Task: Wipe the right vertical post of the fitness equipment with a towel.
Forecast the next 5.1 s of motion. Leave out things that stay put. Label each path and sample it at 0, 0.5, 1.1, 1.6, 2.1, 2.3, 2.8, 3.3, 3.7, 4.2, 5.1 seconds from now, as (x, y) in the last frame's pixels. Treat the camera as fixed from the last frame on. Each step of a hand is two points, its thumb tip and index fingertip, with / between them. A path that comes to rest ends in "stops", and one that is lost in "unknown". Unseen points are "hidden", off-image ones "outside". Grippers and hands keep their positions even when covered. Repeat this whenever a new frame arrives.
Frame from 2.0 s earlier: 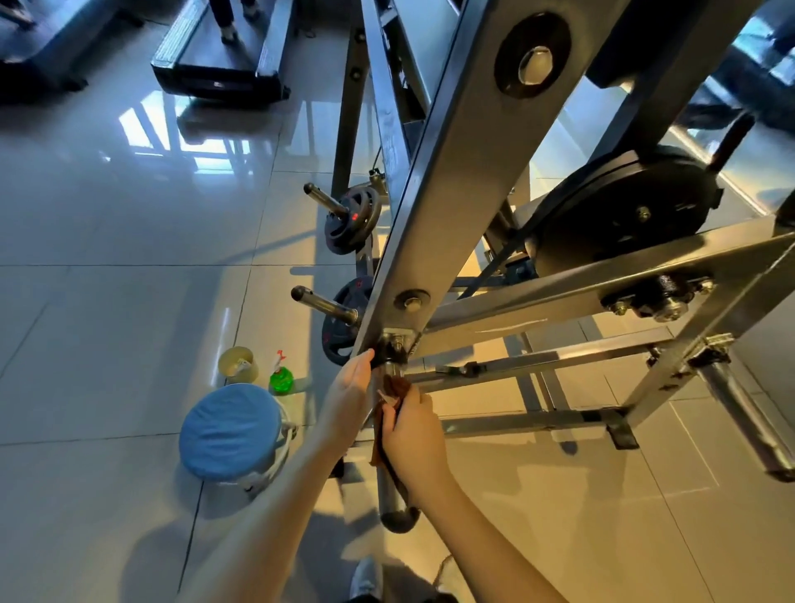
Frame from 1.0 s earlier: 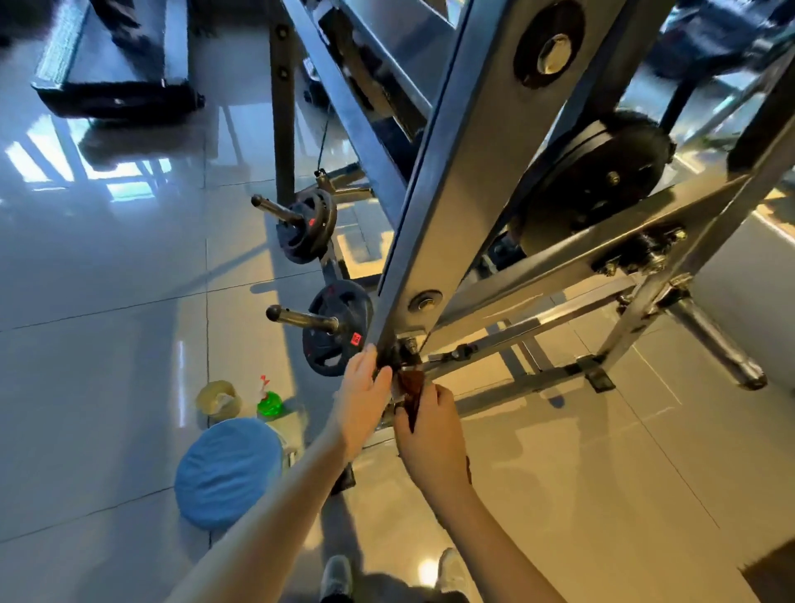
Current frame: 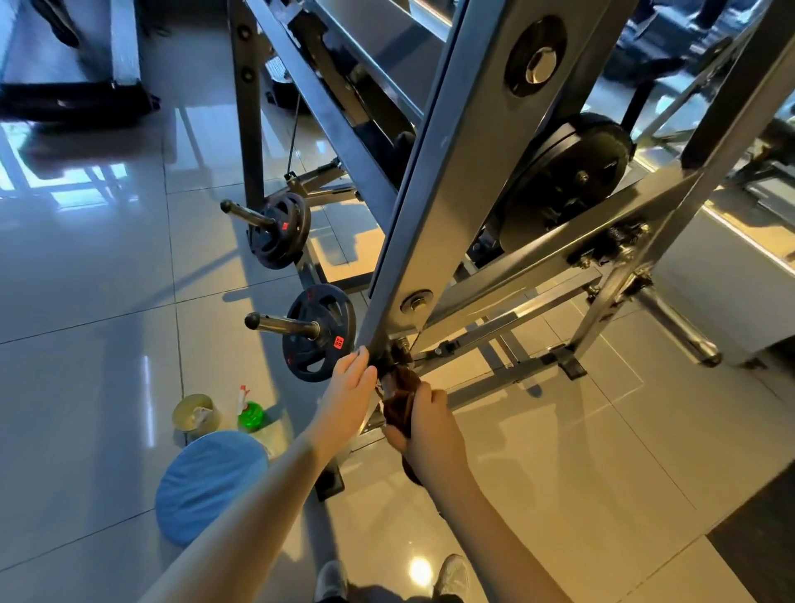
brown towel: (399, 395) (401, 398) (402, 369) (394, 373) (398, 376) (414, 421) (422, 436) (426, 439) (440, 459) (444, 459) (496, 313)
left hand: (373, 362)/(370, 347) (371, 368)/(372, 355) (377, 367)/(373, 356) (373, 364)/(370, 351) (379, 362)/(374, 361) (378, 359)/(375, 360) (378, 365)/(373, 358) (381, 370)/(374, 355) (389, 394)/(387, 374) (419, 411)/(419, 414) (441, 387)/(430, 352)
right hand: (386, 419)/(411, 388) (390, 414)/(419, 388) (375, 383)/(404, 368) (378, 384)/(407, 364) (379, 389)/(407, 374) (400, 434)/(428, 418) (407, 452)/(435, 432) (410, 449)/(431, 436) (425, 435)/(433, 431) (434, 432)/(435, 427) (482, 327)/(490, 297)

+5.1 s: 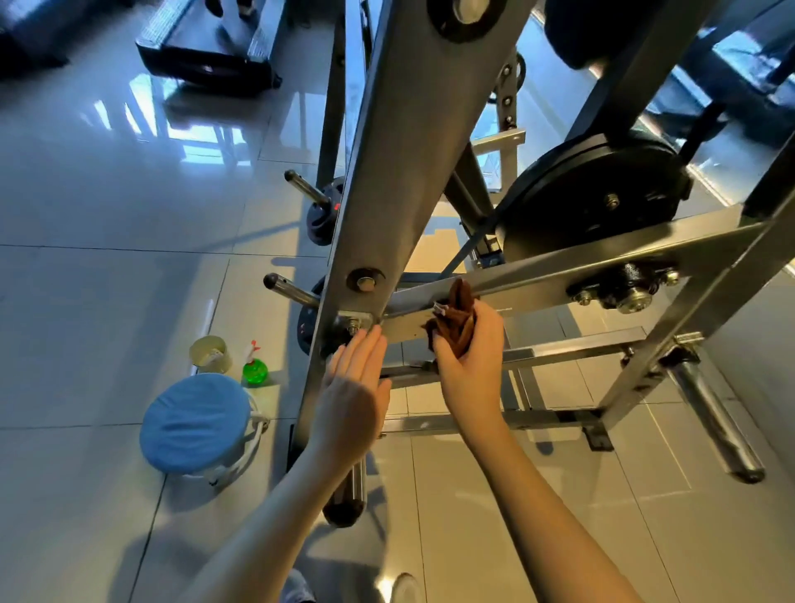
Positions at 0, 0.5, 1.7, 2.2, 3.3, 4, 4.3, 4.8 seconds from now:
brown towel: (453, 320) (418, 302) (541, 267) (536, 266) (640, 238) (552, 275) (545, 287) (508, 301)
left hand: (381, 383)/(381, 342) (389, 373)/(384, 319) (452, 343)/(446, 296) (508, 316)/(509, 261) (502, 321)/(506, 261) (463, 337)/(470, 295) (445, 324)/(464, 301) (433, 307)/(447, 304)
right hand: (434, 330)/(453, 300) (415, 316)/(420, 285) (552, 272)/(555, 259) (541, 285)/(548, 271) (642, 261)/(646, 239) (549, 297)/(560, 267) (527, 307)/(550, 277) (517, 300)/(553, 294)

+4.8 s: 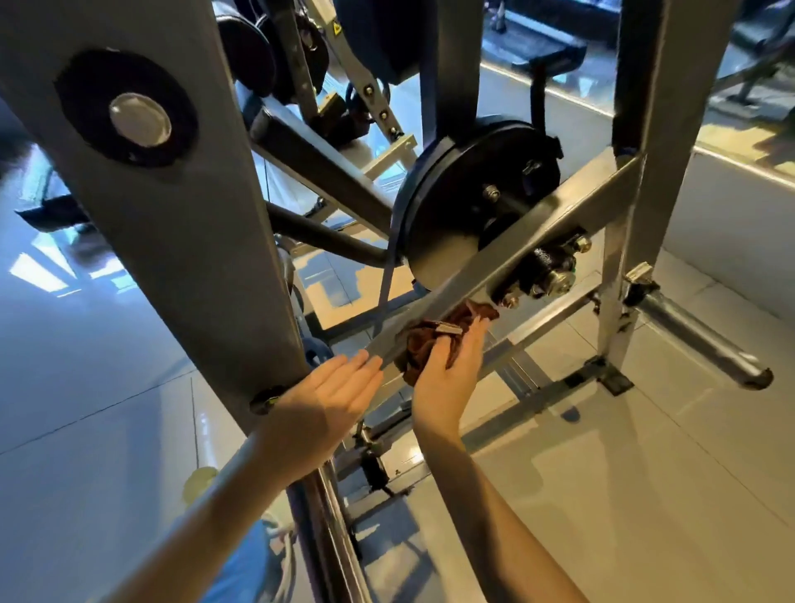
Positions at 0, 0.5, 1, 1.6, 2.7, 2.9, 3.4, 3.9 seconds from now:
brown towel: (441, 336) (436, 337) (399, 363) (421, 356) (427, 343) (407, 329) (402, 354) (420, 352)
left hand: (362, 389)/(379, 371) (328, 402)/(347, 377) (339, 402)/(352, 365) (345, 409)/(357, 368) (343, 404)/(354, 367) stops
right hand: (449, 333)/(482, 308) (442, 337)/(483, 316) (383, 359)/(437, 339) (423, 353)/(461, 337) (428, 325)/(471, 316) (387, 343)/(415, 308) (376, 347)/(382, 337) (429, 344)/(445, 323)

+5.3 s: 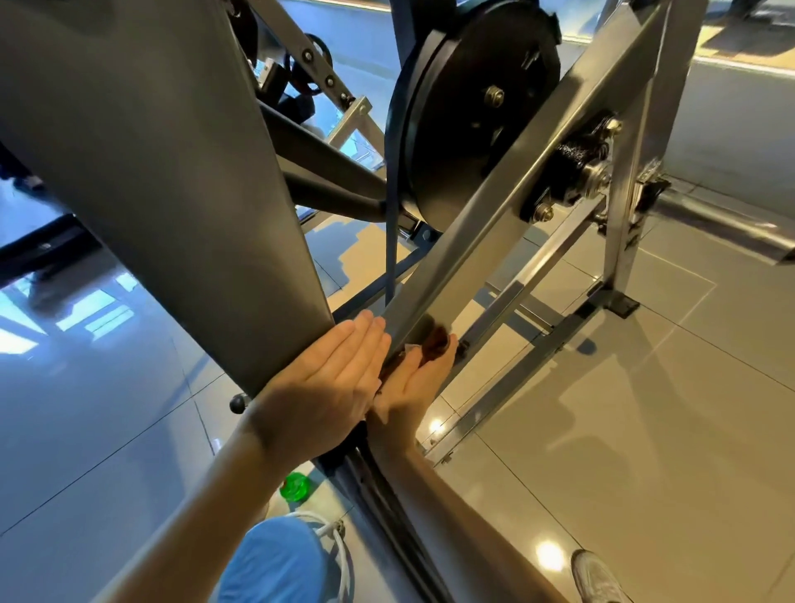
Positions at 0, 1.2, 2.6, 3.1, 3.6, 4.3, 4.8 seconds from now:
brown towel: (426, 347) (438, 349) (394, 386) (414, 376) (445, 380) (509, 406) (507, 412)
left hand: (380, 366)/(371, 316) (378, 369)/(371, 322) (357, 443)/(349, 400) (354, 441)/(346, 399) (412, 464)/(397, 424) (492, 438)/(466, 414) (482, 442)/(462, 426)
right hand: (421, 346)/(432, 321) (440, 353)/(425, 353) (380, 383)/(382, 380) (397, 399)/(380, 401) (438, 391)/(417, 388) (503, 396)/(486, 394) (498, 404)/(494, 406)

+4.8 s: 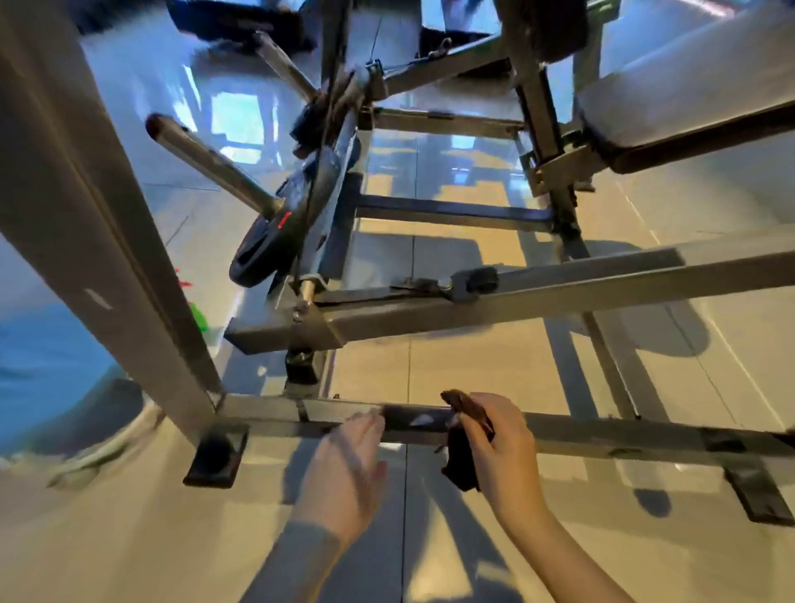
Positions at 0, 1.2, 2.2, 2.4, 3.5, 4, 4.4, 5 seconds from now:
brown towel: (462, 435) (415, 423) (410, 423) (413, 408) (475, 426) (482, 429) (517, 431) (585, 437)
left hand: (381, 439)/(376, 387) (370, 444)/(377, 399) (369, 443)/(371, 409) (375, 432)/(375, 401) (454, 421)/(458, 390) (470, 425)/(466, 408) (483, 431)/(485, 405) (526, 440)/(528, 401)
right hand: (461, 412)/(451, 406) (420, 395)/(421, 392) (413, 407)/(413, 399) (414, 381)/(416, 385) (485, 405)/(482, 411) (495, 410)/(490, 409) (536, 415)/(533, 409) (593, 421)/(587, 409)

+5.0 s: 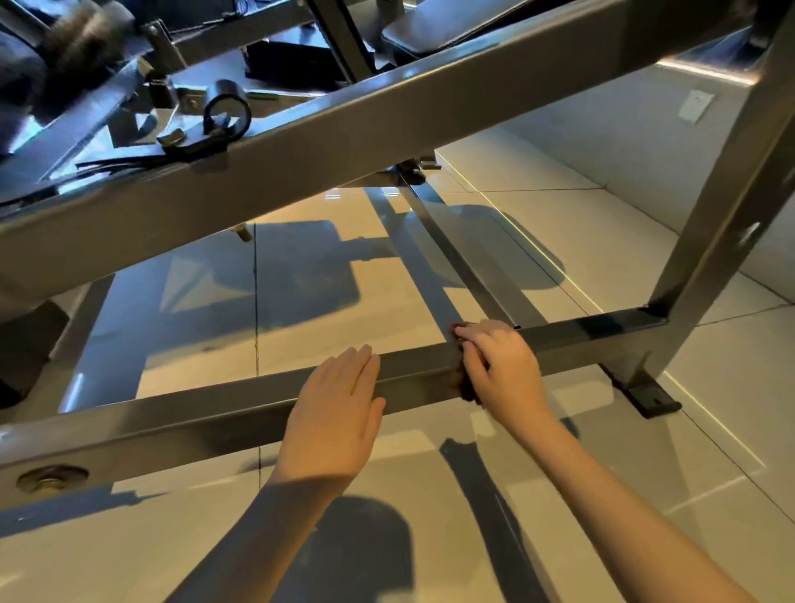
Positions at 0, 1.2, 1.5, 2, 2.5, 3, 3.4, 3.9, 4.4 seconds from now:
brown towel: (466, 364) (469, 371) (459, 371) (501, 352) (497, 352) (531, 343) (573, 334) (619, 331) (623, 327)
left hand: (385, 384)/(379, 330) (415, 419)/(415, 371) (432, 393)/(429, 345) (458, 371)/(450, 331) (493, 370)/(481, 324) (544, 380)/(539, 326) (553, 377)/(534, 328) (578, 357)/(573, 309) (587, 348)/(580, 307)
right hand: (468, 339)/(460, 331) (470, 337)/(459, 331) (468, 333)/(459, 327) (513, 331)/(505, 323) (510, 339)/(494, 327) (545, 330)/(526, 324) (578, 329)/(561, 315) (628, 314)/(622, 301) (619, 343)/(619, 320)

